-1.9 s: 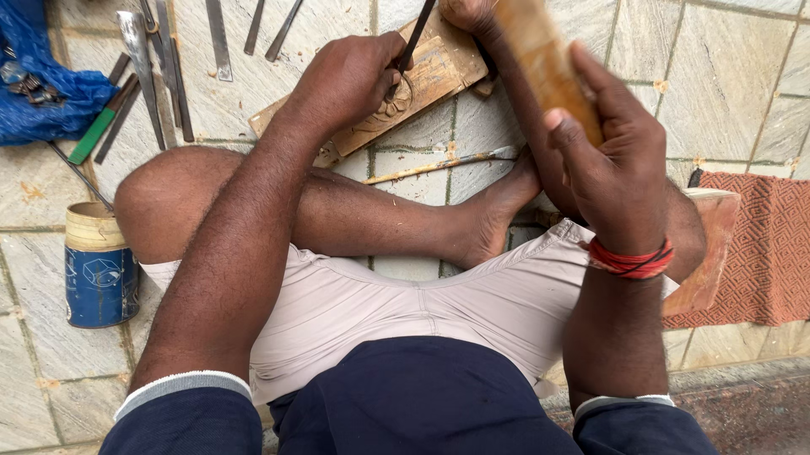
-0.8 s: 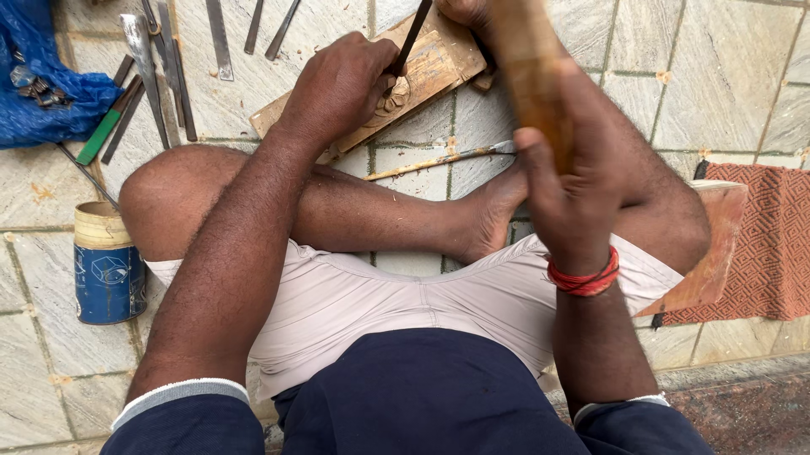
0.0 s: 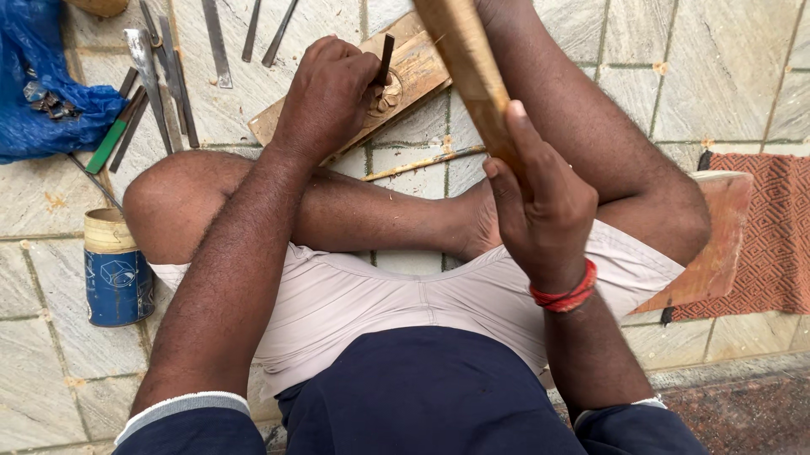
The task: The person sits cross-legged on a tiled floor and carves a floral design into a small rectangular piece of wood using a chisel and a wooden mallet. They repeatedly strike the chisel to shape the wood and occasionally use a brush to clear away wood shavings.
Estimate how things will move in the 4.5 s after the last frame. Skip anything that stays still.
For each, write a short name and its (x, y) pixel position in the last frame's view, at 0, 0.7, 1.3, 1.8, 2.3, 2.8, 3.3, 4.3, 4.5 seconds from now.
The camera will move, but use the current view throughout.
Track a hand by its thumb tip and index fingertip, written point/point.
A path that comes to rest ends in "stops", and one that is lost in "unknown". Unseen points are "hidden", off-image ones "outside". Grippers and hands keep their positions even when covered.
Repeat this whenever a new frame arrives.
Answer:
flat dark steel chisel: (383, 66) (353, 54) (326, 43) (334, 40) (352, 49) (359, 48) (365, 49) (317, 91) (329, 91)
flat wooden mallet stick: (468, 66) (401, 90) (455, 79) (390, 36) (382, 27) (386, 35) (404, 44) (339, 51) (207, 77)
left hand: (377, 86)/(374, 84) (369, 103)/(367, 96) (359, 67)/(346, 56) (361, 69)/(347, 55) (370, 71)/(355, 57) (375, 79)/(359, 59) (377, 88)/(357, 56) (350, 84)/(348, 80) (353, 87)/(348, 94)
right hand: (481, 163)/(508, 115) (474, 178)/(474, 141) (486, 180)/(516, 128) (431, 98)/(431, 37) (398, 45)/(397, 25) (423, 59)/(406, 30) (437, 95)/(426, 49) (420, 124)/(430, 66) (377, 117)/(346, 68)

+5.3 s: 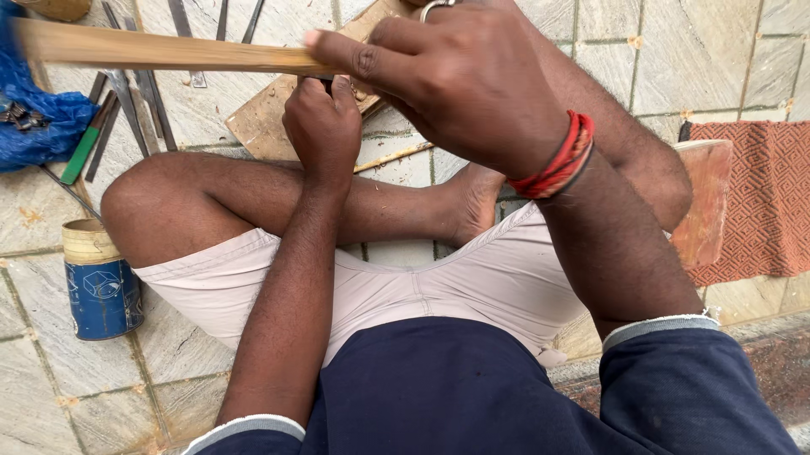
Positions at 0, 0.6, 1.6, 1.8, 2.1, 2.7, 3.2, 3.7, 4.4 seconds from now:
flat dark steel chisel: (316, 77) hidden (313, 59) (322, 60) (317, 58) (335, 59) (303, 95) (300, 103) hidden
flat wooden mallet stick: (196, 54) (201, 43) (323, 26) (295, 31) (318, 26) (344, 34) (463, 39) (205, 83) (245, 99)
left hand: (340, 75)/(336, 85) (343, 76)/(336, 78) (348, 68)/(337, 65) (353, 73)/(336, 76) (349, 71)/(332, 77) (358, 75)/(336, 67) (328, 84)/(323, 66) (334, 84)/(331, 83) (347, 80)/(336, 63)
right hand: (358, 68)/(312, 30) (377, 89)/(341, 50) (419, 74)/(400, 23) (396, 73)/(378, 30) (417, 81)/(386, 22) (416, 83)/(400, 31) (476, 71)/(485, 12) (399, 122)/(372, 78) (379, 86)/(314, 66)

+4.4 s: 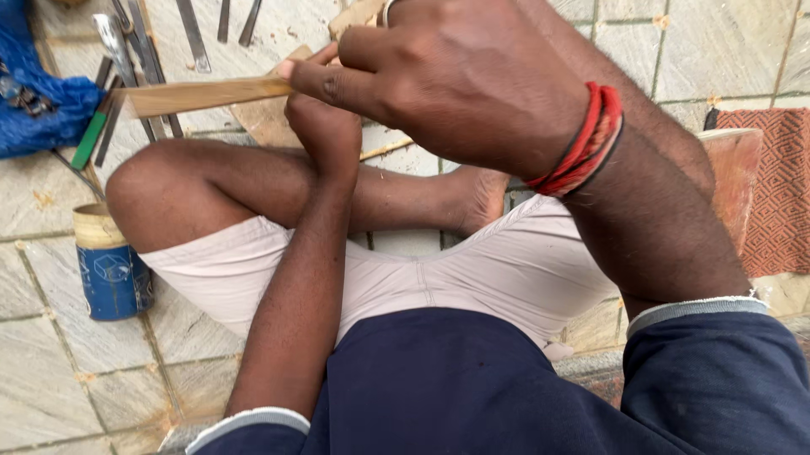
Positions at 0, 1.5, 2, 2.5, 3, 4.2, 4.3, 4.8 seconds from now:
flat dark steel chisel: hidden (275, 52) (353, 51) (419, 50) (420, 46) (407, 30) (409, 27) (397, 27)
flat wooden mallet stick: (221, 92) (472, 33) (523, 36) (532, 21) (535, 36) (521, 20) (469, 26) (436, 25)
left hand: (346, 67)/(334, 50) (270, 41)/(286, 25) (421, 34)/(432, 32) (445, 36)/(442, 57) (442, 25)/(439, 51) (414, 14)/(423, 30) (415, 13)/(423, 21) (393, 15)/(398, 32)
right hand: (361, 75)/(292, 56) (506, 90)/(516, 36) (530, 103)/(522, 71) (514, 89)/(539, 39) (510, 104)/(555, 57) (512, 108)/(552, 50) (485, 117)/(507, 63) (470, 132)/(490, 74)

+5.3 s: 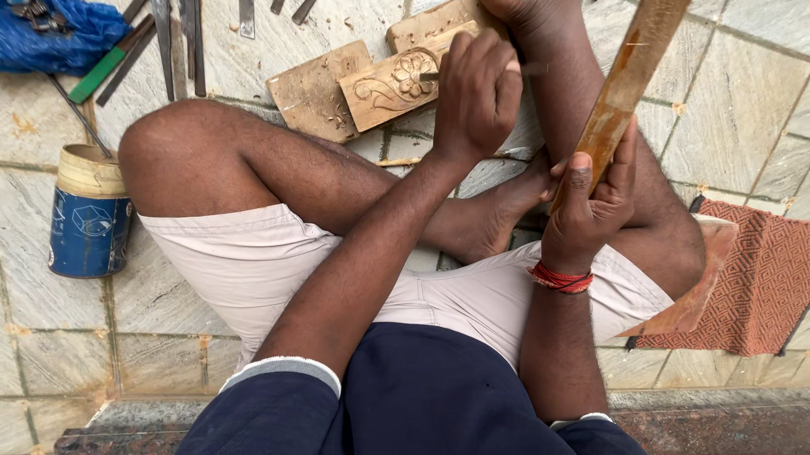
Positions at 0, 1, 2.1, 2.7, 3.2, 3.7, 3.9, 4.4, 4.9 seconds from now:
flat dark steel chisel: (481, 72) (472, 65) (472, 56) (379, 45) (452, 124) (463, 128) (482, 105) (486, 69) (479, 50)
flat wooden mallet stick: (623, 86) (553, 73) (575, 78) (608, 93) (608, 87) (594, 94) (611, 91) (606, 87) (620, 82)
left hand: (509, 68)/(507, 71) (503, 50)/(500, 56) (473, 52)/(477, 59) (381, 44)/(394, 41) (441, 118)/(468, 121) (488, 122)/(487, 133) (510, 115)/(504, 122) (510, 63)/(509, 80) (500, 43)/(504, 54)
right hand: (580, 154)/(628, 123) (539, 156)/(574, 111) (548, 167)/(604, 124) (574, 170)/(616, 128) (572, 172)/(610, 132) (552, 179)/(564, 159) (563, 169)/(576, 150) (557, 164)/(586, 129) (569, 151)/(623, 115)

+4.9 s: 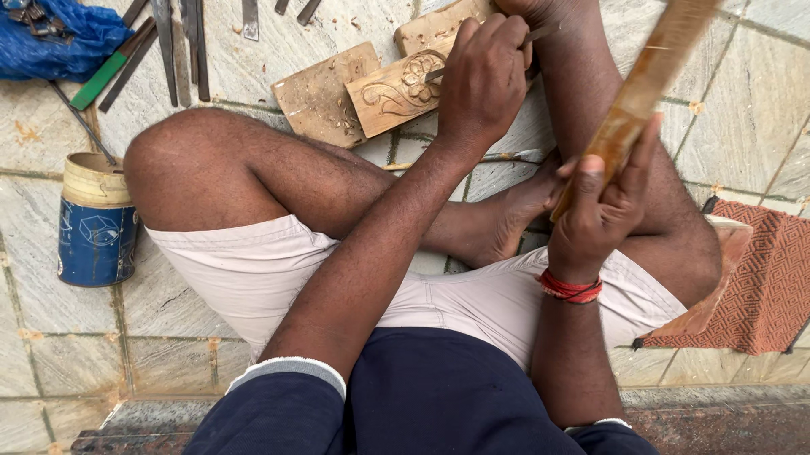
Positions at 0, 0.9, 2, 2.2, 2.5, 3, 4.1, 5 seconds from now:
flat dark steel chisel: (489, 53) hidden (368, 88) (365, 86) hidden hidden hidden hidden
flat wooden mallet stick: (639, 88) (563, 66) (586, 106) (571, 105) (332, 123) (387, 100) (409, 82) (431, 78)
left hand: (511, 46)/(515, 57) (489, 30)/(506, 15) (383, 73)/(377, 67) (380, 76)/(374, 66) (385, 80)/(367, 66) (382, 72)/(366, 66) (401, 67)/(387, 57) (425, 78)/(417, 50)
right hand: (583, 160)/(641, 123) (554, 165)/(594, 121) (570, 175)/(615, 128) (559, 168)/(610, 95) (466, 128)/(463, 80) (475, 93)/(466, 71) (514, 93)/(495, 73) (541, 121)/(547, 89)

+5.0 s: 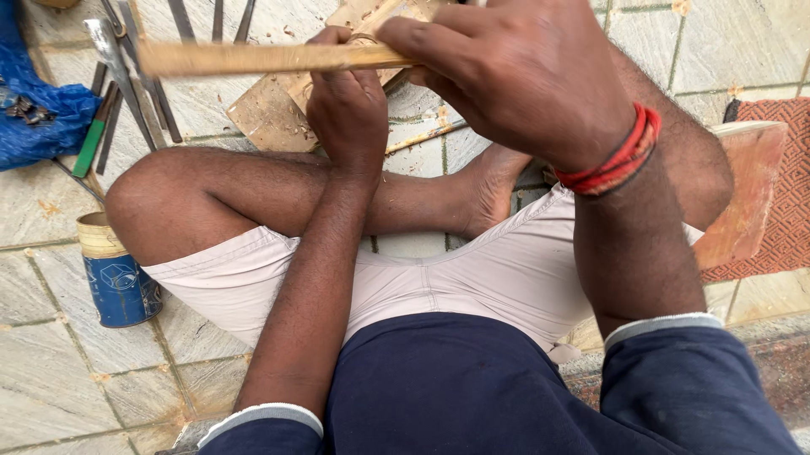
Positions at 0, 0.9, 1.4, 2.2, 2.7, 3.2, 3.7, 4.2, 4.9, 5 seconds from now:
flat dark steel chisel: hidden (237, 28) (273, 35) stops
flat wooden mallet stick: (285, 57) (631, 3) (638, 2) outside outside outside outside outside (425, 15) (425, 15)
thin long-handled paintbrush: (440, 131) (440, 131) (440, 131) (451, 131) (358, 148) (267, 7) (221, 0) (234, 2) outside outside
left hand: (354, 62)/(336, 37) (238, 22)/(240, 25) (446, 165)/(413, 142) (442, 135)/(440, 123) (354, 115)/(389, 105) (354, 35)/(350, 32) (349, 32)/(349, 28) (350, 35)/(345, 30) (376, 108)/(379, 79) (378, 98)/(378, 84)
right hand: (412, 69)/(402, 36) (613, 58)/(622, 21) (620, 52)/(631, 17) (642, 22)/outside (638, 31)/outside (627, 30)/outside (545, 57)/(572, 3) (476, 49)/(483, 3) (409, 54)/(424, 35) (395, 30)/(410, 20)

